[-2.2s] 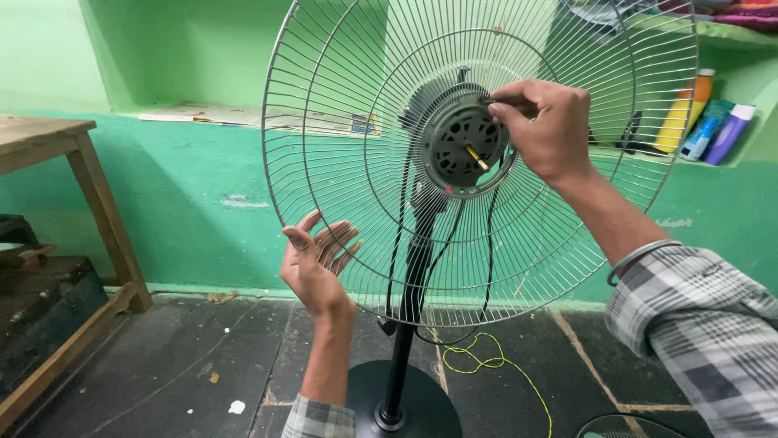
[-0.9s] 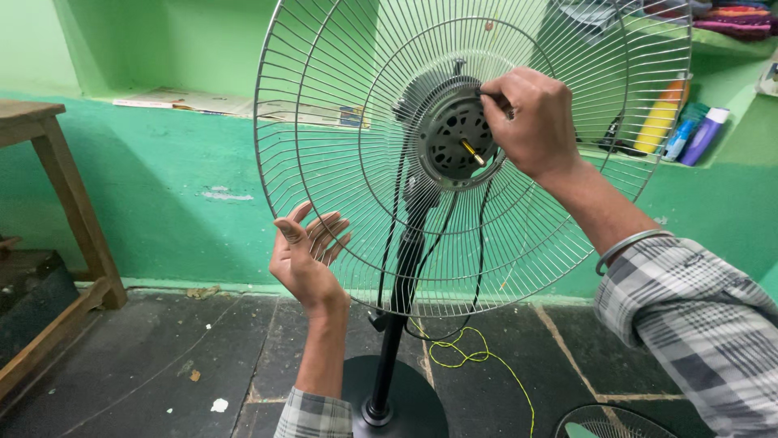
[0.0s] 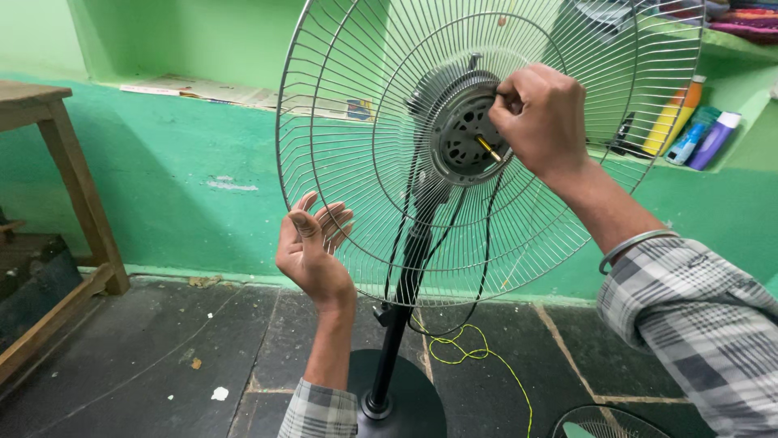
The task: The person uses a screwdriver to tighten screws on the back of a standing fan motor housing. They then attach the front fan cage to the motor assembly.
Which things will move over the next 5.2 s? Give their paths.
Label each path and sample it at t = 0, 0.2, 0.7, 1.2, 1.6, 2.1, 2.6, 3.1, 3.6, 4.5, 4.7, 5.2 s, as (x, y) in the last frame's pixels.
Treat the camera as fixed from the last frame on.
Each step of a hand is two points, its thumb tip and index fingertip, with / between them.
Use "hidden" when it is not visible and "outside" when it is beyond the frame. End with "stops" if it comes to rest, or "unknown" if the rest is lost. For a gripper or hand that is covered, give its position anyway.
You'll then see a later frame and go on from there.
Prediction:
right hand: (499, 95)/(504, 95) (498, 98)/(508, 100) (502, 94)/(502, 87) (501, 99)/(507, 92) (495, 91)/(516, 98) (498, 95)/(514, 97) (489, 87)/(510, 93) (515, 88)/(512, 76) (514, 92)/(511, 79) (505, 90)/(504, 78) stops

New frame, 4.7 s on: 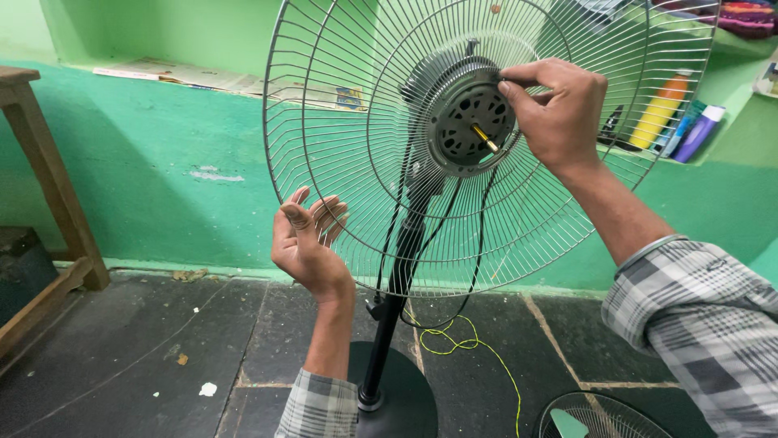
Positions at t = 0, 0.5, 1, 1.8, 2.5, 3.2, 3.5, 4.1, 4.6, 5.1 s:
right hand: (506, 81)/(503, 68) (504, 81)/(501, 68) (502, 81)/(499, 69) (501, 83)/(497, 72) (492, 81)/(513, 85) (487, 75)/(512, 89) (496, 86)/(514, 78) (498, 83)/(515, 80) (496, 79)/(516, 80) (499, 70)/(516, 84)

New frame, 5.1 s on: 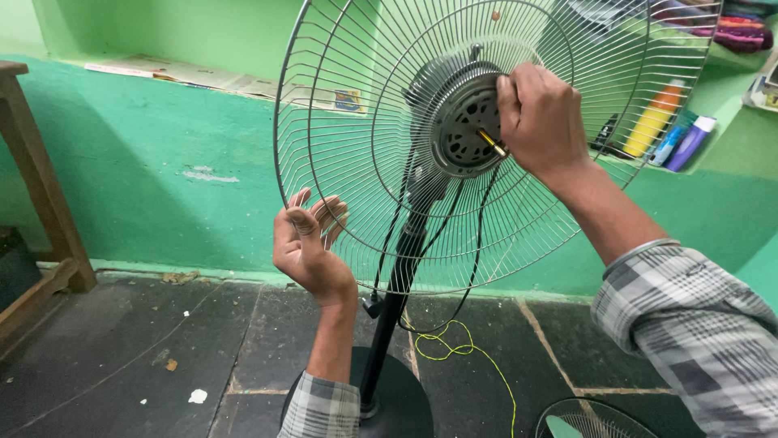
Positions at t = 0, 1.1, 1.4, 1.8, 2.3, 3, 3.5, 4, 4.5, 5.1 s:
round wire fan guard: (481, 117) (481, 118) (481, 119) (482, 119) (483, 117) (482, 116) (473, 120) (389, 265) stops
left hand: (293, 208)/(306, 190) (291, 205)/(309, 189) (290, 205)/(309, 190) (291, 204)/(309, 189) (291, 206)/(309, 191) (293, 209)/(311, 193) (280, 220)/(306, 196) (308, 306)/(320, 315) (287, 422)/(288, 436) (304, 411)/(299, 423)
right hand: (498, 77)/(514, 90) (504, 82)/(518, 85) (501, 85)/(520, 80) (500, 79)/(517, 87) (502, 85)/(517, 84) (501, 74)/(515, 93) (498, 152)/(506, 153) (497, 335)/(501, 335) outside outside

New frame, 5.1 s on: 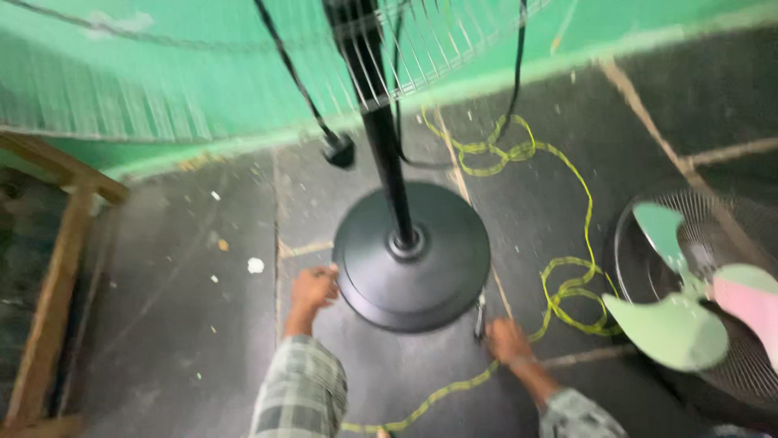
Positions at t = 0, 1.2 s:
left hand: (335, 267)/(335, 276) outside
right hand: (482, 322)/(488, 326) (462, 276)/(450, 247)

